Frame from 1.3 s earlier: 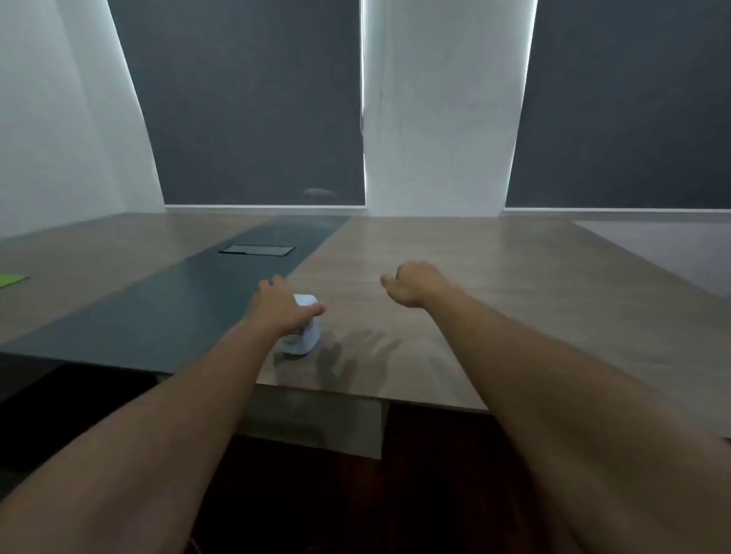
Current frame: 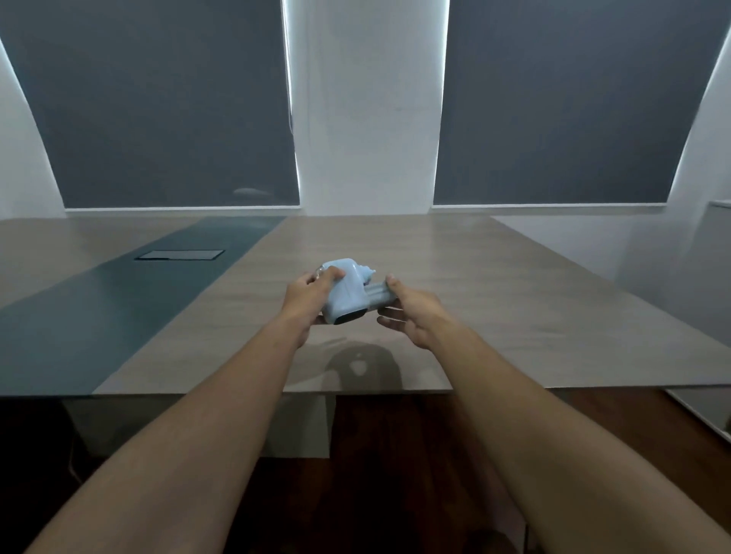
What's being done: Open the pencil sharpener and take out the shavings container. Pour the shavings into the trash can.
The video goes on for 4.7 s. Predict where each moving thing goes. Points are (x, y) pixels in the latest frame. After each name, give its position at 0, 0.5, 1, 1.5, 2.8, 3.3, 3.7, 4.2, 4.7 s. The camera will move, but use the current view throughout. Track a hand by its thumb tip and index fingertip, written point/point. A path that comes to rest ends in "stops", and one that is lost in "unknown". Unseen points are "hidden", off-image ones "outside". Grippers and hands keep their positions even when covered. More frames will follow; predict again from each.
light blue pencil sharpener: (343, 290) (361, 319) (356, 314) (356, 314) hidden hidden hidden hidden hidden
translucent shavings container: (380, 295) (424, 313) (499, 311) outside outside outside outside outside outside
left hand: (341, 273)/(338, 275) (376, 313)/(351, 295) (424, 270)/(393, 254) (702, 362)/(676, 355) outside unknown
right hand: (383, 279)/(380, 293) (433, 302)/(437, 304) (514, 307)/(516, 298) outside outside outside outside outside outside

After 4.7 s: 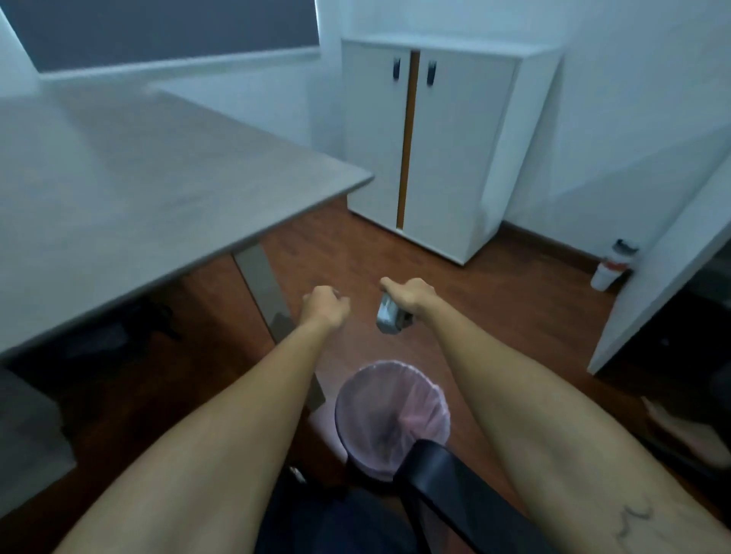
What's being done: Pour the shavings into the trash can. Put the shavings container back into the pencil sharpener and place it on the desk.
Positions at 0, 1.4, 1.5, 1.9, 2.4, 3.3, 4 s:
translucent shavings container: (392, 314) outside outside outside outside hidden hidden
left hand: (343, 295)/(339, 298) outside outside outside outside outside unknown
right hand: (379, 282)/(390, 304) outside outside outside outside outside outside

